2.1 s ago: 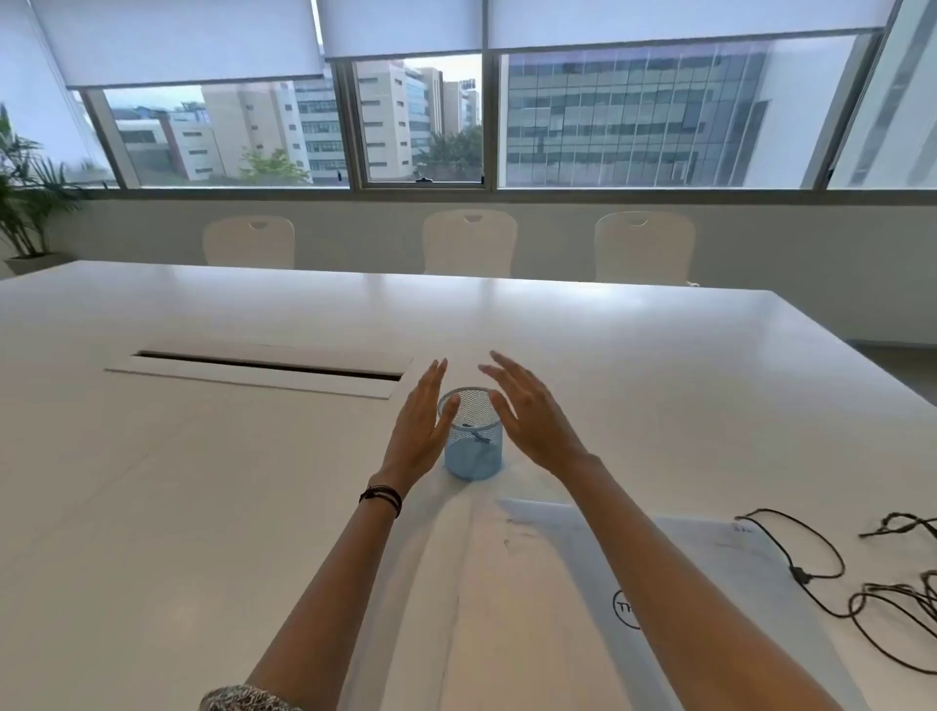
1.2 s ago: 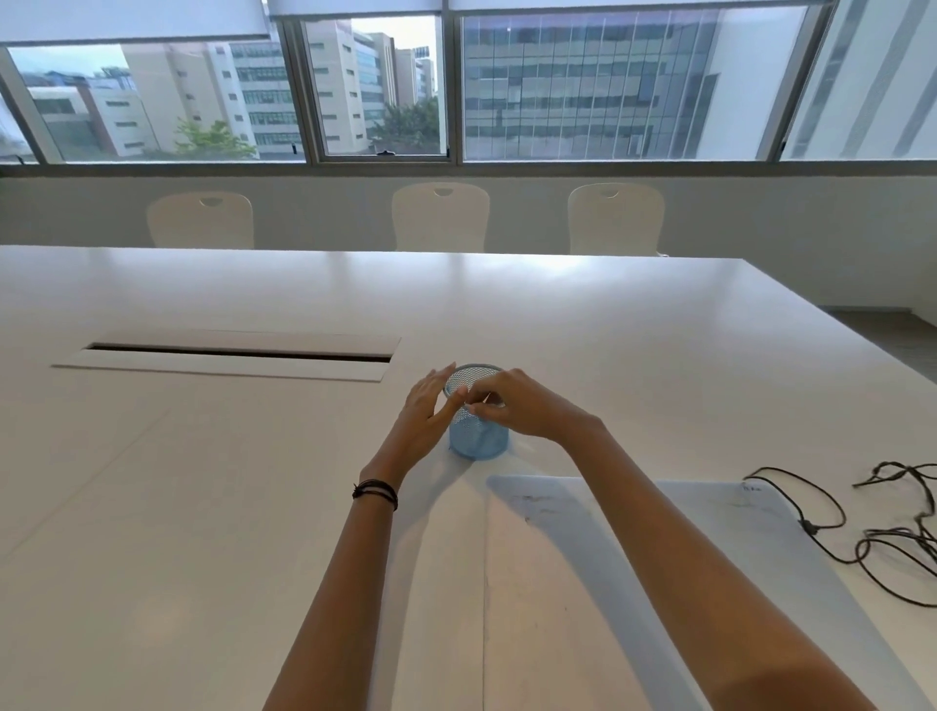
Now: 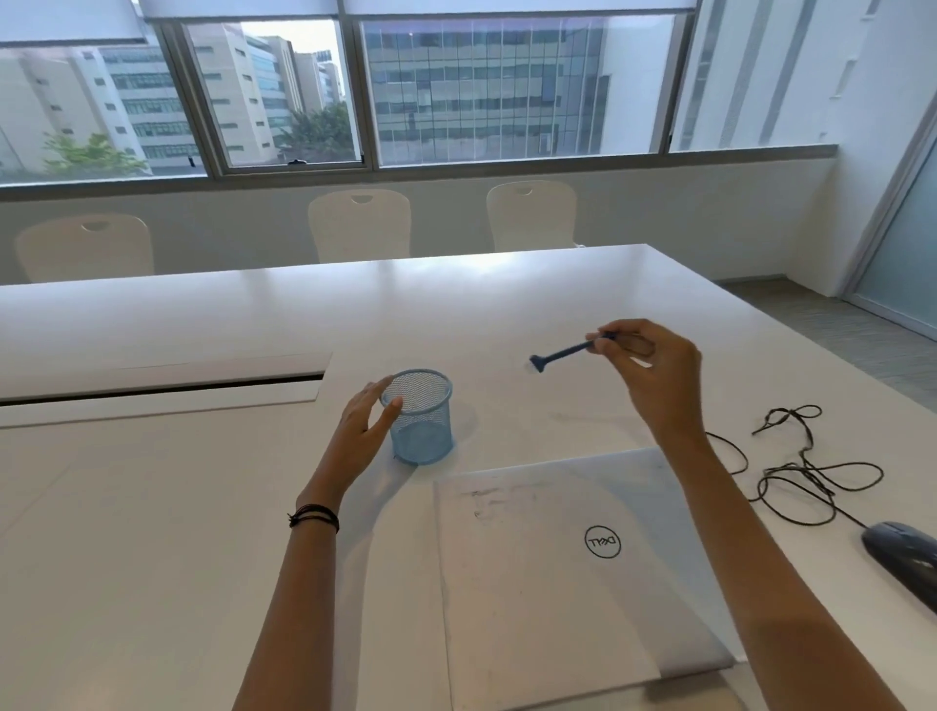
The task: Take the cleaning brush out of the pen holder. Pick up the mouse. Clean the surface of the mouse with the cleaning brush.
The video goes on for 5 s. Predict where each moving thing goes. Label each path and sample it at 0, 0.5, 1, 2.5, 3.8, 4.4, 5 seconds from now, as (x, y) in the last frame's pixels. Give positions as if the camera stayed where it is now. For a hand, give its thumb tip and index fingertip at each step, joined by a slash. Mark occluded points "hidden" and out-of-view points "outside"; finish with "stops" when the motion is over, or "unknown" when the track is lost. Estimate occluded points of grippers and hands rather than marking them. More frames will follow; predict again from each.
small blue cleaning brush: (568, 352) (808, 390) outside outside outside outside outside
black wired mouse: (908, 560) (908, 560) (908, 560) outside outside outside outside
left hand: (398, 401)/(394, 377) (431, 383)/(423, 353) (749, 439)/(742, 391) (863, 570)/(921, 514) outside outside outside
right hand: (597, 341)/(600, 335) (866, 390)/(872, 386) outside outside outside outside outside

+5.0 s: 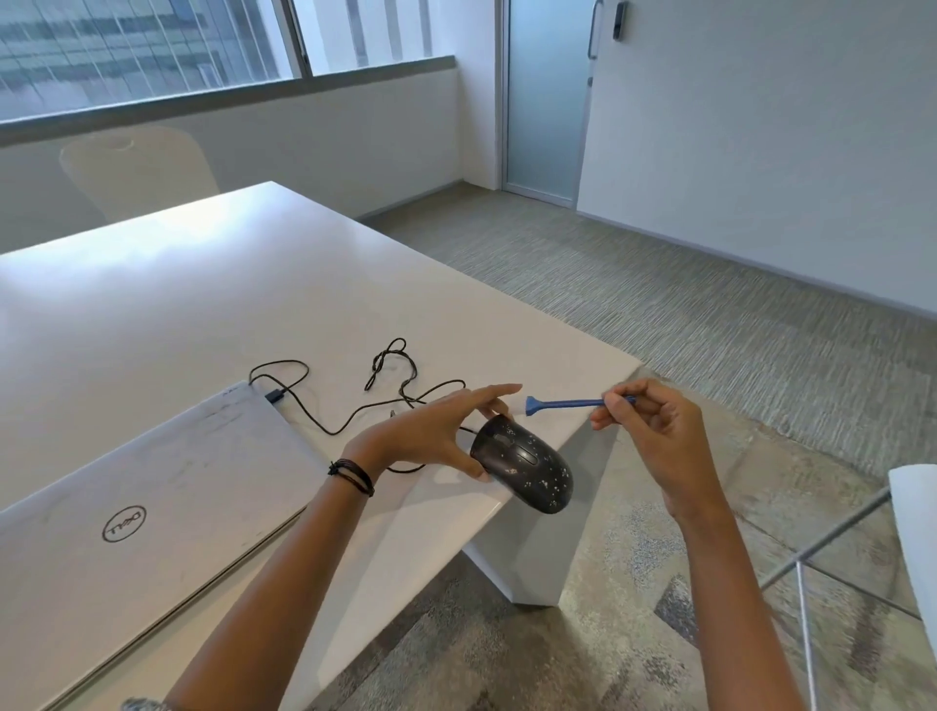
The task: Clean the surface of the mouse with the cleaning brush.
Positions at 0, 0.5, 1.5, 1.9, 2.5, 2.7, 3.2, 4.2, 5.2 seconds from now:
small blue cleaning brush: (570, 403) (546, 405) (585, 425) (593, 438) (603, 425) (569, 417) (567, 425) (608, 449) (607, 453)
right hand: (606, 396)/(603, 396) (575, 395)/(573, 394) (617, 408)/(614, 412) (628, 423)/(621, 427) (639, 408)/(633, 408) (602, 401)/(599, 401) (598, 410)/(596, 410) (644, 428)/(639, 429) (646, 437)/(637, 439)

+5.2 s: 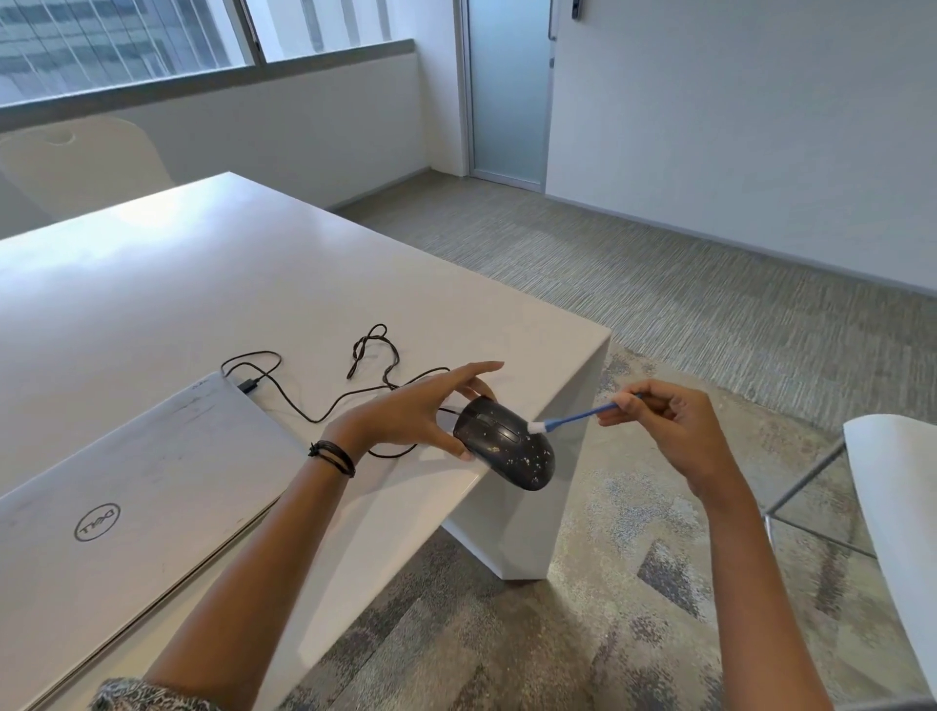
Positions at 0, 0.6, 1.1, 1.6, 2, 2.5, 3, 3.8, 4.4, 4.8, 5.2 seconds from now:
small blue cleaning brush: (581, 415) (588, 419) (544, 387) (549, 386) (549, 397) (543, 406) (553, 402) (570, 404) (572, 417) stops
right hand: (617, 397)/(608, 399) (620, 400)/(614, 399) (576, 374)/(571, 373) (579, 368)/(574, 370) (576, 375)/(570, 379) (570, 385)/(564, 386) (584, 378)/(578, 382) (600, 381)/(591, 387) (600, 392)/(591, 400) stops

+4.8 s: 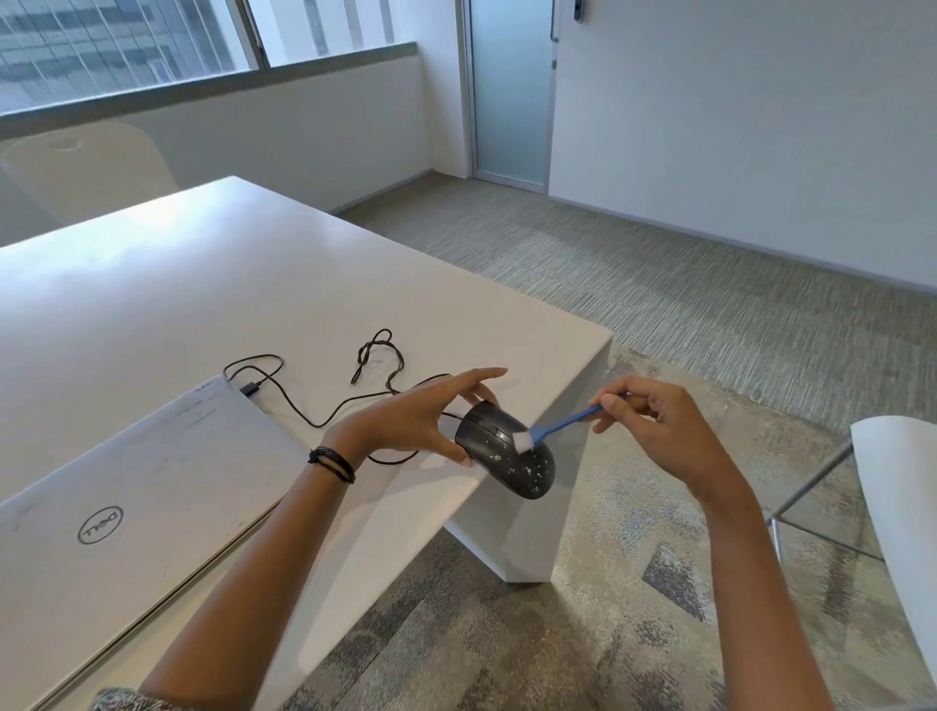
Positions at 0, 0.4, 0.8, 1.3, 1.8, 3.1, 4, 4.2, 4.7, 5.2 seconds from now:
small blue cleaning brush: (568, 421) (569, 419) (575, 414) (578, 415) (580, 421) (597, 445) (591, 429) (602, 459) (597, 450) (597, 446)
right hand: (597, 398)/(586, 405) (598, 397)/(587, 407) (607, 396)/(596, 402) (612, 399)/(600, 406) (617, 411)/(603, 415) (633, 421)/(614, 429) (633, 422)/(611, 425) (634, 437)/(614, 445) stops

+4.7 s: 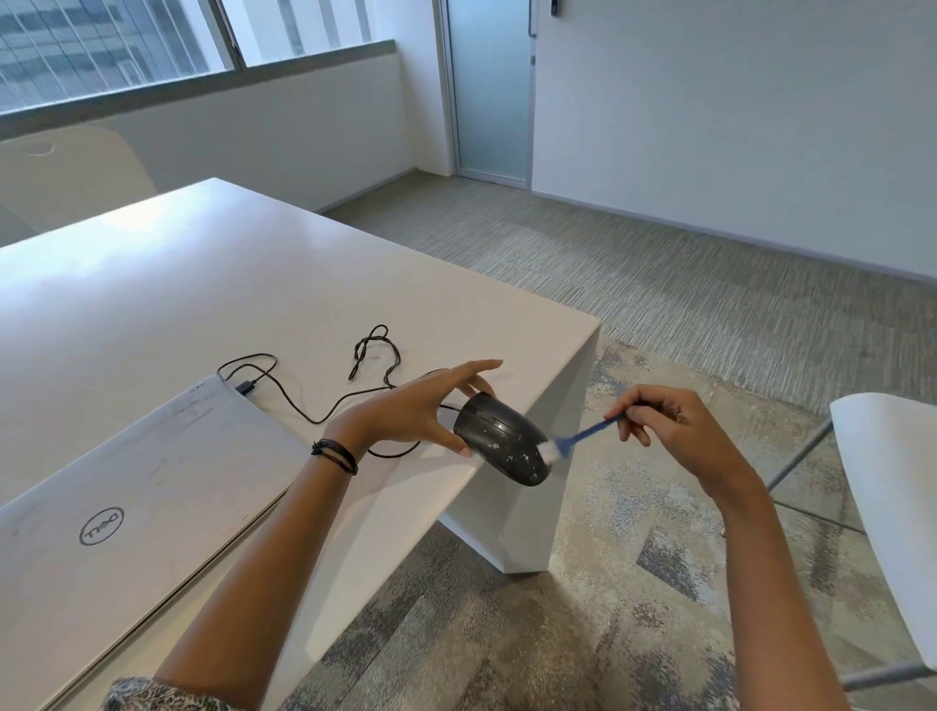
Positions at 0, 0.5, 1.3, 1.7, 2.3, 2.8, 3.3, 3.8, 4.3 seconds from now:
small blue cleaning brush: (590, 431) (590, 428) (586, 429) (585, 442) (560, 410) (508, 412) (512, 411) (526, 423) (534, 432)
right hand: (626, 410)/(605, 417) (630, 416)/(606, 420) (624, 425)/(602, 424) (622, 429)/(601, 433) (602, 402)/(584, 402) (538, 404)/(522, 405) (543, 402)/(528, 407) (556, 403)/(539, 413) (558, 403)/(543, 419)

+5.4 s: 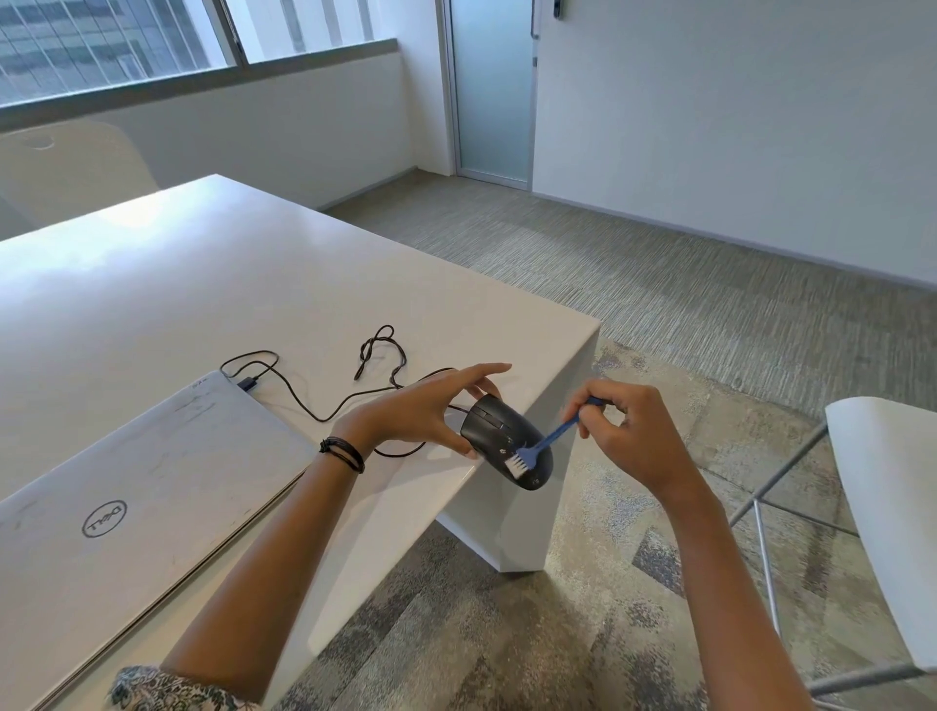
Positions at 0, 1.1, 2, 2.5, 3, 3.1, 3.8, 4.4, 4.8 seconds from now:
small blue cleaning brush: (553, 435) (557, 439) (559, 439) (550, 417) (552, 439) (531, 414) (536, 422) (547, 440) (567, 435)
right hand: (581, 405)/(564, 420) (582, 407)/(566, 424) (584, 406)/(563, 424) (590, 401)/(564, 412) (578, 412)/(556, 428) (569, 403)/(546, 409) (572, 409)/(551, 417) (575, 417)/(555, 431) (599, 416)/(578, 427)

